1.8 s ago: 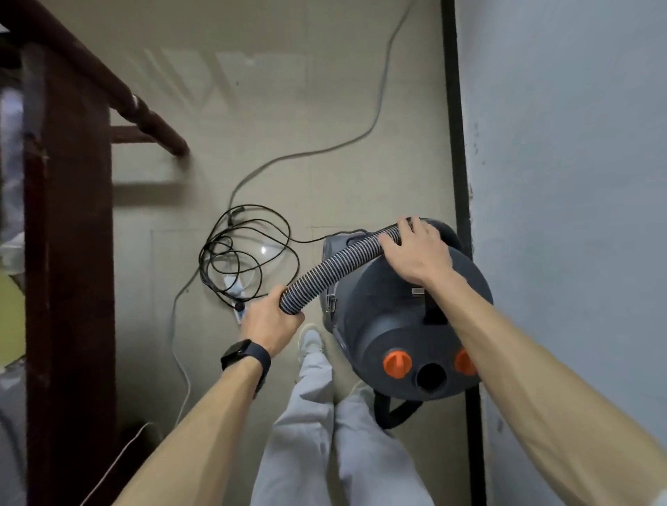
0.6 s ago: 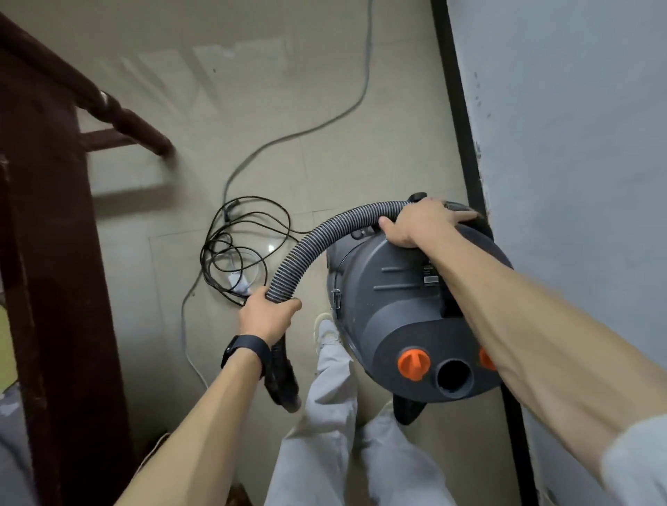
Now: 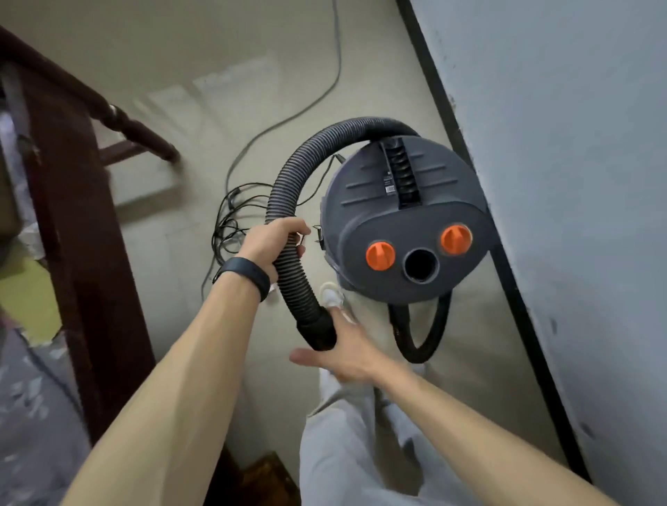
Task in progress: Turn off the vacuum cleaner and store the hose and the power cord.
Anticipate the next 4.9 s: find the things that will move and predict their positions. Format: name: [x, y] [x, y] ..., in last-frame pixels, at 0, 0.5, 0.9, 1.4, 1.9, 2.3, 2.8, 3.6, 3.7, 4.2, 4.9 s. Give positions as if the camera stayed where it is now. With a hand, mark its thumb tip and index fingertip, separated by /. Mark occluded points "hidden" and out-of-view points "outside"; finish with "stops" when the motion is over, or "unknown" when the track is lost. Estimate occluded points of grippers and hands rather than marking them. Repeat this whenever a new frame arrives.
black ribbed vacuum hose: [297, 169] [325, 183] [339, 185] [342, 173] [340, 167] stops
black power cord: [238, 217] [238, 217] [238, 217] [238, 217] [238, 217] [238, 217] [246, 232] [161, 173] [136, 131] outside outside
left hand: [309, 237]/[297, 233] [337, 253]/[311, 257] [337, 256]/[320, 249] [352, 227]/[316, 204] [273, 252]/[267, 241] [221, 288]/[219, 271] [256, 283]/[251, 285] [51, 39]/[58, 55] outside unknown
right hand: [290, 350]/[312, 319] [376, 351]/[383, 321] [398, 308]/[421, 304] [383, 264]/[399, 216] [313, 272]/[311, 246] [253, 288]/[270, 271] [263, 289]/[268, 282] [180, 221]/[183, 231] [161, 162]/[179, 187] unknown

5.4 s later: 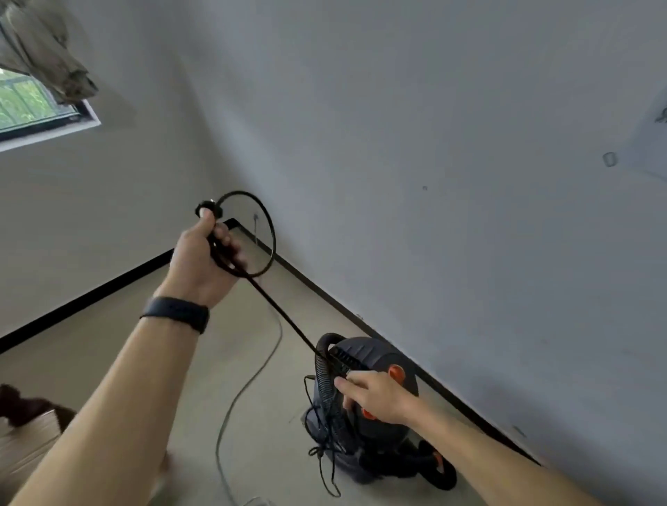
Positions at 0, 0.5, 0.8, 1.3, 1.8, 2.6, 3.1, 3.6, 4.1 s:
black power cord: [250, 273] [283, 357] [289, 363] [237, 475] [289, 425] [270, 421] [202, 387] [285, 417] [241, 469]
left hand: [212, 210]/[222, 230] [270, 328]/[279, 346] [271, 315]/[272, 336] [170, 322]/[171, 334] [243, 366]/[242, 382] [248, 367]/[264, 377] [61, 303]/[70, 316] [231, 378]/[234, 388] [176, 383]/[177, 391]
right hand: [335, 373]/[348, 401] [310, 329]/[314, 350] [278, 376]/[293, 389] [301, 418]/[306, 445] [297, 331]/[303, 346] [262, 363]/[266, 381] [326, 441]/[346, 463] [282, 349]/[288, 383] [314, 348]/[326, 364]

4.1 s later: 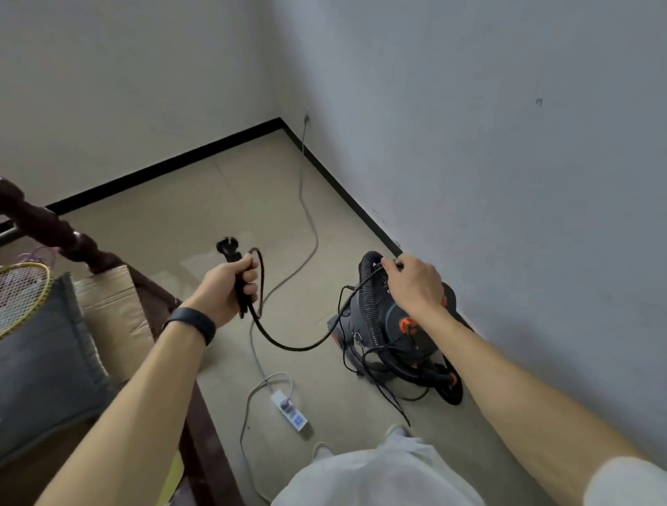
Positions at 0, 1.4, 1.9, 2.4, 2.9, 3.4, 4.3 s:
black power cord: [292, 347] [259, 254] [282, 275] [315, 265] [251, 263] [236, 267] [327, 317]
left hand: [252, 260]/[255, 267] [219, 210]/[239, 208] [261, 232]/[261, 242] [288, 233]/[302, 256] [243, 231]/[251, 250] [218, 248]/[221, 246] [343, 285]/[344, 295]
right hand: [386, 256]/[393, 274] [368, 316]/[379, 301] [389, 270]/[381, 285] [334, 302]/[341, 288] [387, 309]/[383, 312] [411, 316]/[422, 338] [345, 287]/[344, 296]

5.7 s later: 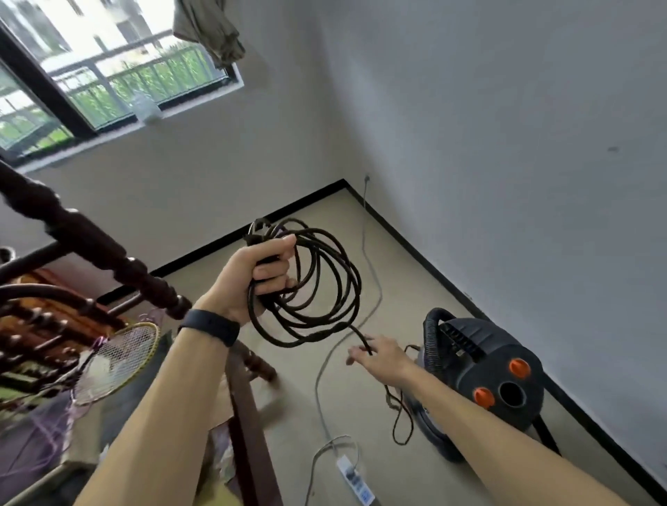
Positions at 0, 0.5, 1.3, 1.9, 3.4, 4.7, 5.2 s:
gray canister vacuum cleaner: [482, 378] [482, 378] [482, 378] [482, 378] [482, 378] [415, 324] [387, 296]
black ribbed vacuum hose: [430, 344] [430, 344] [430, 344] [430, 344] [430, 344] [342, 223] [302, 201]
black power cord: [307, 284] [260, 308] [269, 294] [397, 334] [442, 332] [369, 277] [335, 252]
left hand: [292, 239]/[280, 255] [291, 281]/[284, 306] [302, 278]/[295, 293] [424, 326]/[416, 344] [432, 333]/[421, 318] [361, 277]/[355, 273] [326, 253]/[324, 251]
right hand: [349, 350]/[349, 357] [451, 355]/[444, 376] [511, 414]/[511, 447] [417, 378]/[418, 389] [451, 333]/[485, 313] [379, 274]/[386, 268] [344, 245]/[350, 242]

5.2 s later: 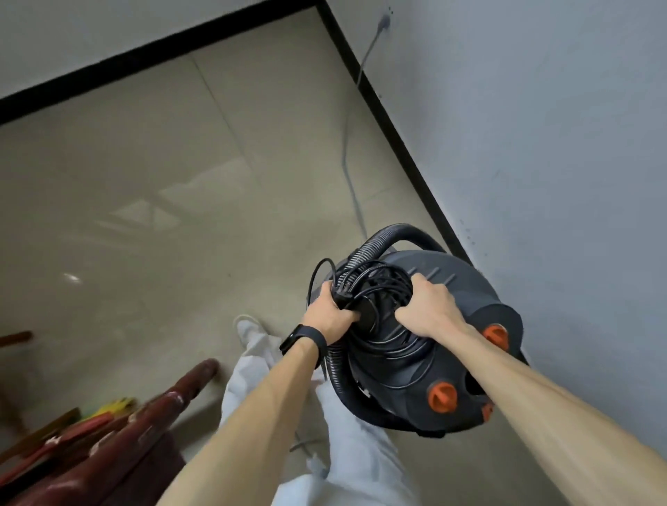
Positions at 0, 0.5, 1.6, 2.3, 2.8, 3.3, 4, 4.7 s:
gray canister vacuum cleaner: [425, 339] [283, 258] [14, 170] outside outside outside outside outside
black ribbed vacuum hose: [356, 263] [112, 193] outside outside outside outside stops
black power cord: [377, 311] [194, 246] outside outside outside outside outside outside
left hand: [359, 313]/[342, 285] [176, 256]/[157, 239] outside outside outside outside outside outside
right hand: [405, 309]/[412, 293] [217, 239]/[222, 221] outside outside outside outside outside outside

